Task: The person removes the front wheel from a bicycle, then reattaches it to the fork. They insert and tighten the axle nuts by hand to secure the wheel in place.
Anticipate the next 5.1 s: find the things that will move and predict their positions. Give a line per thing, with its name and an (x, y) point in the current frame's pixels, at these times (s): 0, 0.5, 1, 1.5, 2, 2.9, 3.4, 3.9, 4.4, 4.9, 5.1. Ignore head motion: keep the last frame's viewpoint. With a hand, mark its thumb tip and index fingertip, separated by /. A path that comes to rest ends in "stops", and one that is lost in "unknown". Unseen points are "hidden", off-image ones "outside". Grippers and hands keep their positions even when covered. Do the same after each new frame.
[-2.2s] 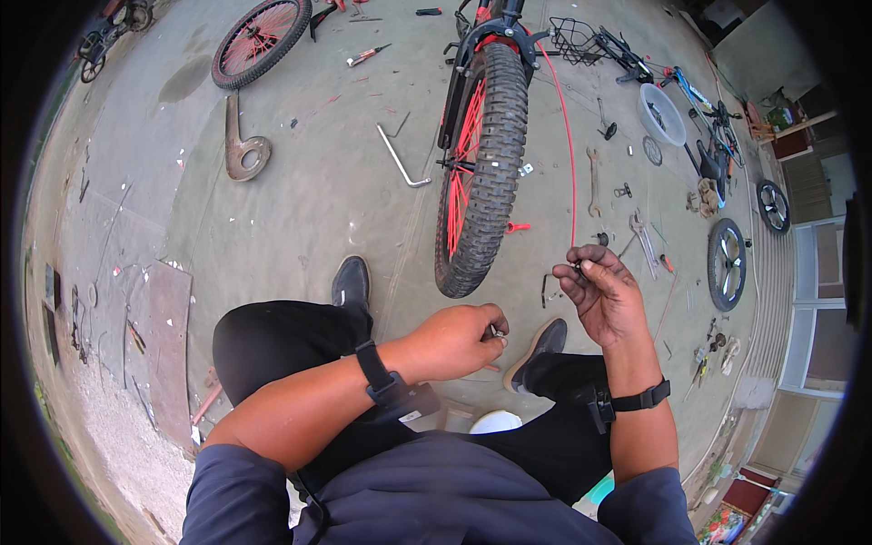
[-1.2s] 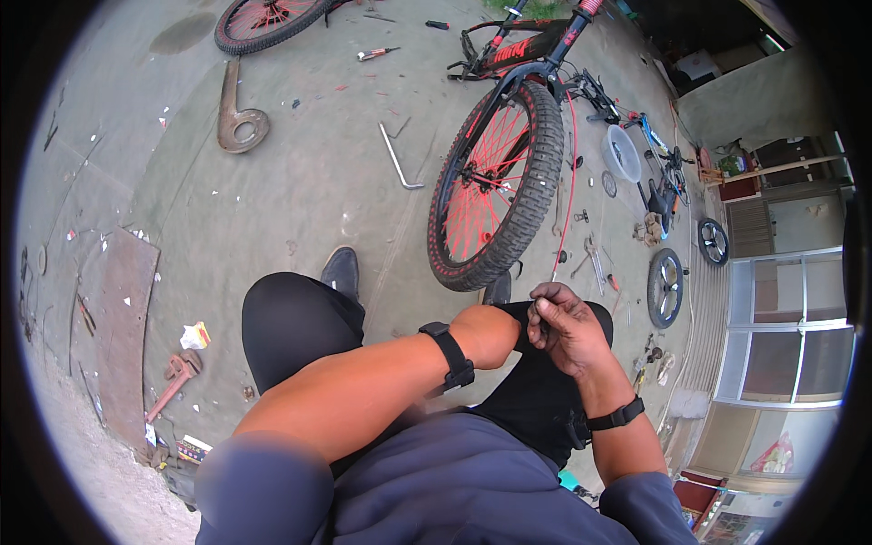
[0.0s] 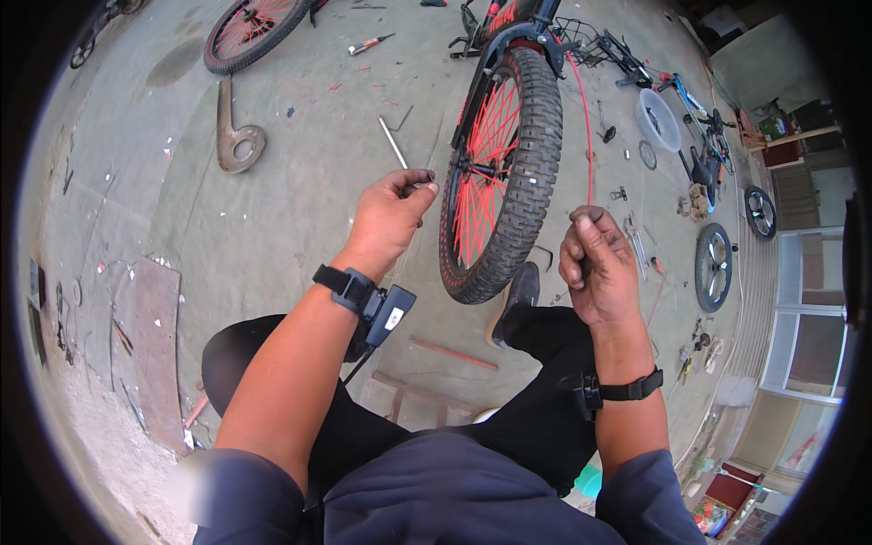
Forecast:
small metal axle nut: (426, 184) (438, 173) (442, 175) (442, 175) (438, 177) (437, 174) (437, 175) (429, 176) (438, 173) (446, 174) (447, 174)
left hand: (438, 188)/(436, 182) (443, 175)/(438, 170) (448, 178)/(443, 172) (452, 175)/(448, 172) (452, 177)/(450, 173) (453, 175)/(453, 171) (452, 177)/(454, 170) (435, 176)/(440, 168) (436, 175)/(440, 174) stops
right hand: (581, 216)/(570, 218) (578, 198)/(560, 190) (564, 199)/(549, 189) stops

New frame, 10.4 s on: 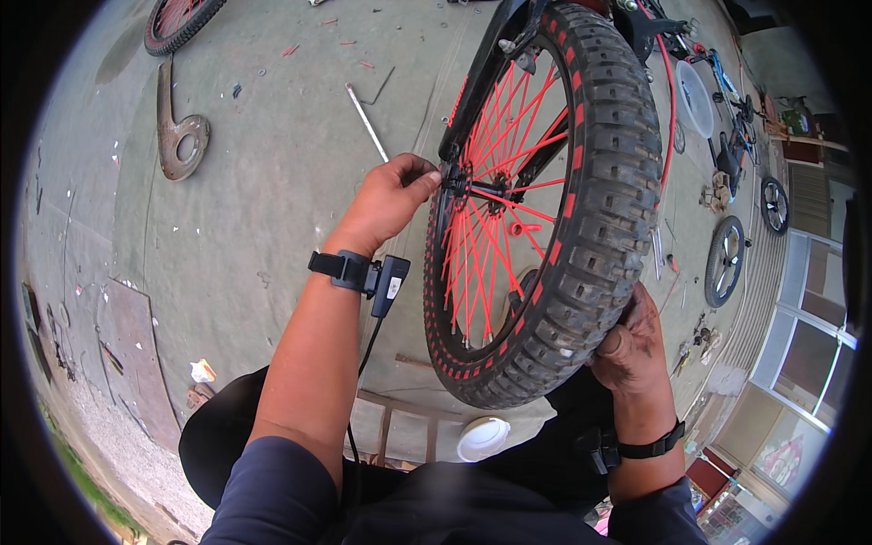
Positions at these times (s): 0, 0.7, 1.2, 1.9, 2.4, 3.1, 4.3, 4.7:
bicycle front wheel with red spokes: (538, 204) (537, 203) (538, 200) (537, 200) (551, 207) (671, 298) (613, 238) (615, 238)
small metal axle nut: hidden hidden hidden hidden hidden (598, 257) (524, 207) (518, 211)
left hand: (436, 178)/(434, 175) (436, 175)/(435, 171) (436, 183)/(435, 181) (437, 178)/(434, 179) (434, 180)/(434, 179) (675, 332)/(682, 211) (593, 276)/(617, 221) (593, 275)/(616, 216)
right hand: (614, 345)/(571, 255) (612, 347)/(571, 255) (613, 349)/(572, 254) (614, 350)/(571, 251) (608, 346)/(572, 254) (601, 259)/(589, 225) (533, 211)/(524, 194) (526, 211)/(521, 199)

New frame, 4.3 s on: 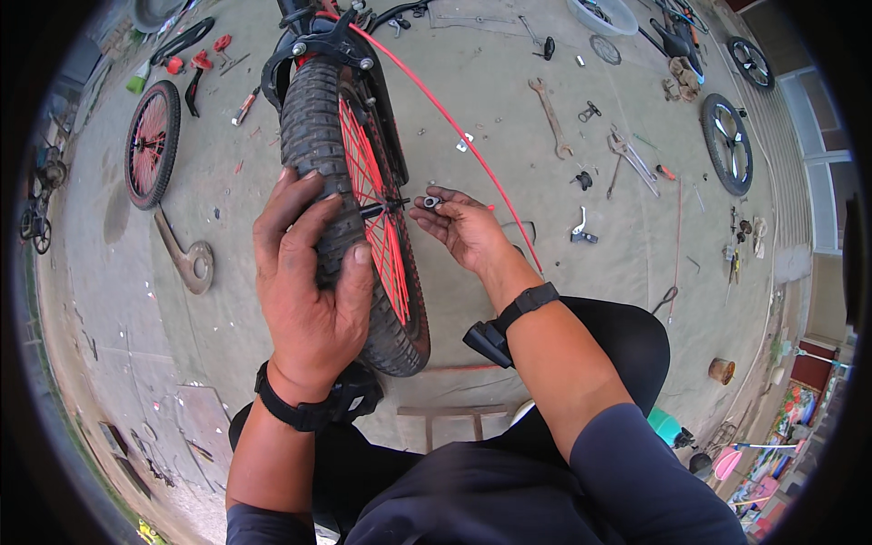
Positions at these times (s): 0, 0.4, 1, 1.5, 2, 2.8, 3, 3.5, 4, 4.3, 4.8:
bicycle front wheel with red spokes: (354, 211) (358, 210) (355, 207) (357, 205) (359, 205) (356, 202) (356, 199) (343, 198) (327, 175) stops
small metal axle nut: (431, 202) (432, 207) (420, 210) (422, 210) (426, 203) (410, 206) (408, 205) (416, 204) hidden hidden hidden
left hand: (358, 244)/(335, 202) (356, 244)/(331, 200) (354, 245)/(334, 201) (352, 246)/(331, 202) (351, 246)/(330, 202) (352, 250)/(333, 204) (355, 249)/(332, 203) (360, 248)/(339, 205) (377, 251)/(356, 203) (383, 250)/(364, 201) (381, 249)/(363, 200)
right hand: (437, 201)/(428, 192) (437, 204)/(432, 196) (411, 218)/(409, 211) (410, 216)/(414, 210) (415, 208)/(419, 200) (415, 202)/(406, 198) (413, 201)/(404, 197) (415, 197)/(413, 196) (422, 192)/(421, 193) (429, 188)/(427, 187) (427, 188)/(426, 186)

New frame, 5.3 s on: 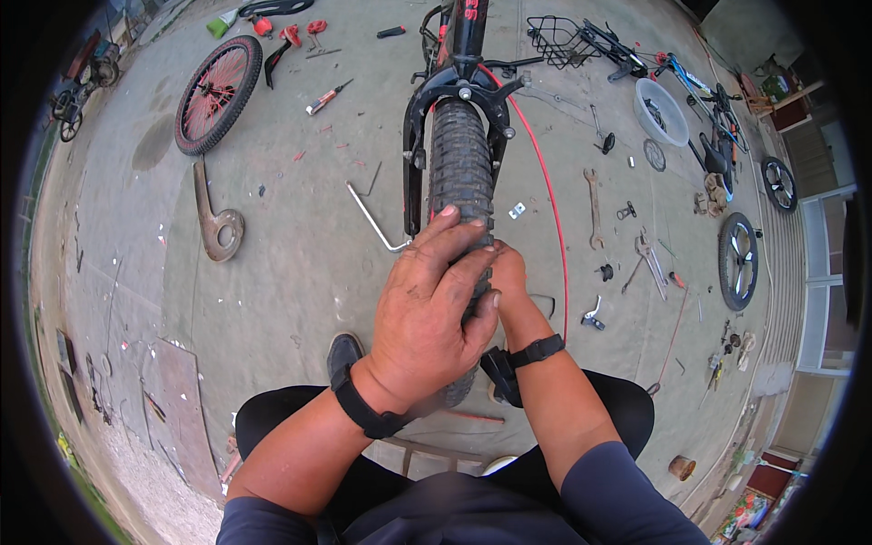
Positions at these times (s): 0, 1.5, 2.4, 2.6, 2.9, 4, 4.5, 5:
bicycle front wheel with red spokes: (461, 221) (479, 254) stops
left hand: (479, 296)/(489, 254) (462, 287)/(466, 248) stops

